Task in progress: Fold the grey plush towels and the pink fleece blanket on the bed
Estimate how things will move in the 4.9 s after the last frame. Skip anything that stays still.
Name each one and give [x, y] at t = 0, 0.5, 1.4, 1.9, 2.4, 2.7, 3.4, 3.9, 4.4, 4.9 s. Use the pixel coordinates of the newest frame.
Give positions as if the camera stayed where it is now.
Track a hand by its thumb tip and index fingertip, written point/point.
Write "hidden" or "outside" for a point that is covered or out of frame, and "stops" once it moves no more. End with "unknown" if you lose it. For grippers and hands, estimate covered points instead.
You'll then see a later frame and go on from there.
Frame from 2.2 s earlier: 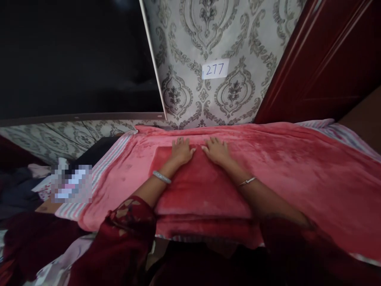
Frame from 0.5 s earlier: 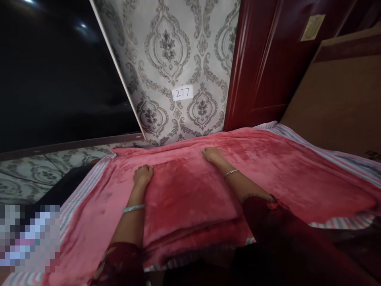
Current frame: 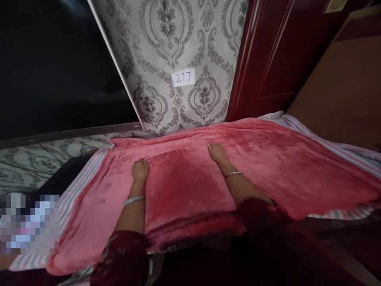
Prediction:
left hand: [145, 160]/[145, 162] [167, 177]/[164, 163] [162, 217]/[161, 199] [154, 214]/[154, 202] [198, 196]/[191, 177] stops
right hand: [209, 145]/[209, 147] [205, 169]/[202, 156] [219, 202]/[212, 188] [240, 198]/[231, 190] [215, 171]/[212, 164] [216, 171]/[213, 165] [217, 167]/[214, 168] [222, 165]/[219, 168] [219, 165]/[216, 160] [221, 162]/[218, 162]

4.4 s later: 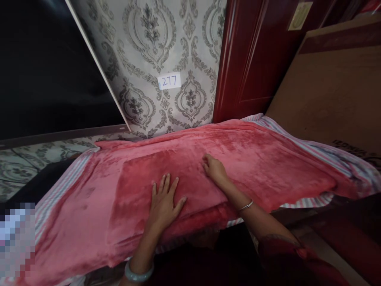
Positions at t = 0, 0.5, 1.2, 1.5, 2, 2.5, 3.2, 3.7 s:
left hand: [183, 196]/[177, 179] [183, 196]/[177, 179] [183, 196]/[177, 179] [182, 196]/[177, 179] [182, 196]/[177, 179] [170, 203]/[167, 187] [129, 231]/[123, 210] [117, 239]/[124, 217]
right hand: [204, 164]/[202, 160] [207, 162]/[204, 162] [210, 162]/[207, 162] [212, 160]/[209, 161] [211, 159]/[210, 165] [193, 196]/[187, 182] [207, 204]/[199, 187] [224, 202]/[207, 184]

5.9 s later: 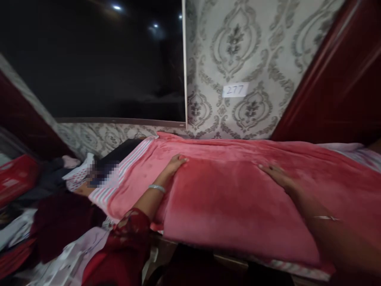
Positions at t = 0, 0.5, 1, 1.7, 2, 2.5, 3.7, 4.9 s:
folded pink fleece blanket: [225, 200] [228, 188] [221, 188] stops
left hand: [191, 159]/[185, 160] [191, 144]/[189, 139] [215, 161]/[213, 156] [196, 155]/[191, 156] [195, 154]/[190, 155] [212, 177]/[210, 165] [207, 157]/[207, 150] [205, 158]/[202, 151]

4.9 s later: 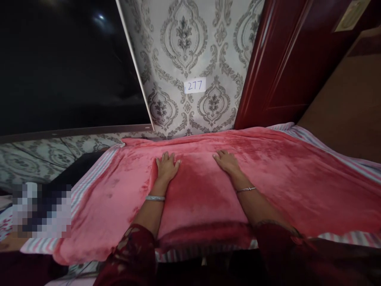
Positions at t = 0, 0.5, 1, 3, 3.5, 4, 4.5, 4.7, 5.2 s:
folded pink fleece blanket: [196, 189] [196, 189] [196, 189] [188, 161] [190, 180] stops
right hand: [214, 155]/[216, 152] [206, 154]/[207, 147] [191, 162]/[191, 156] [245, 170]/[243, 157] [249, 198]/[242, 188] [200, 174]/[199, 158] [199, 171]/[197, 161] [198, 156]/[199, 149] [200, 155]/[203, 149]

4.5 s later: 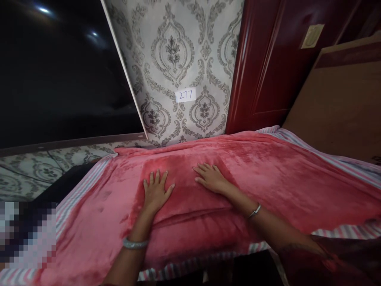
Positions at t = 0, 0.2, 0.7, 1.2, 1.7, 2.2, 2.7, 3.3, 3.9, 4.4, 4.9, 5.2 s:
left hand: [171, 185]/[166, 172] [171, 185]/[165, 172] [169, 176]/[165, 170] [166, 166]/[160, 161] [166, 166]/[160, 160] [166, 165]/[160, 160] [166, 165]/[160, 160] [165, 163]/[159, 158] [170, 193]/[169, 181] [141, 222]/[153, 200] [139, 238]/[152, 210] [186, 226]/[183, 196]
right hand: [194, 177]/[192, 167] [192, 161]/[193, 155] [194, 161]/[197, 155] [195, 162]/[197, 155] [184, 162]/[187, 154] [191, 160]/[193, 154] [196, 157]/[197, 154] [206, 176]/[204, 165] [209, 177]/[206, 168] [233, 201]/[216, 186] [239, 211]/[221, 195] [205, 220]/[196, 196]

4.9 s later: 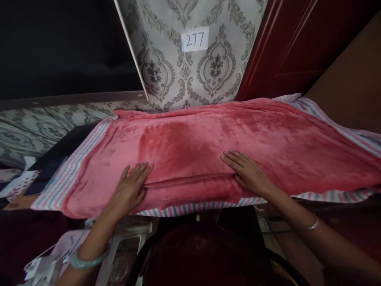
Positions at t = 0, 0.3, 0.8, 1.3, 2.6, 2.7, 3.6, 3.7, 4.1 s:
left hand: [142, 188]/[153, 168] [184, 182]/[183, 156] [190, 181]/[190, 161] [188, 181]/[188, 161] [168, 133]/[162, 128] [163, 133]/[156, 128] [159, 131]/[153, 127] stops
right hand: [235, 173]/[220, 159] [202, 178]/[195, 158] [211, 176]/[206, 158] [228, 172]/[225, 154] [194, 132]/[195, 125] [194, 132]/[195, 125] [208, 125]/[211, 121] [210, 126]/[212, 122] [219, 155]/[216, 144]

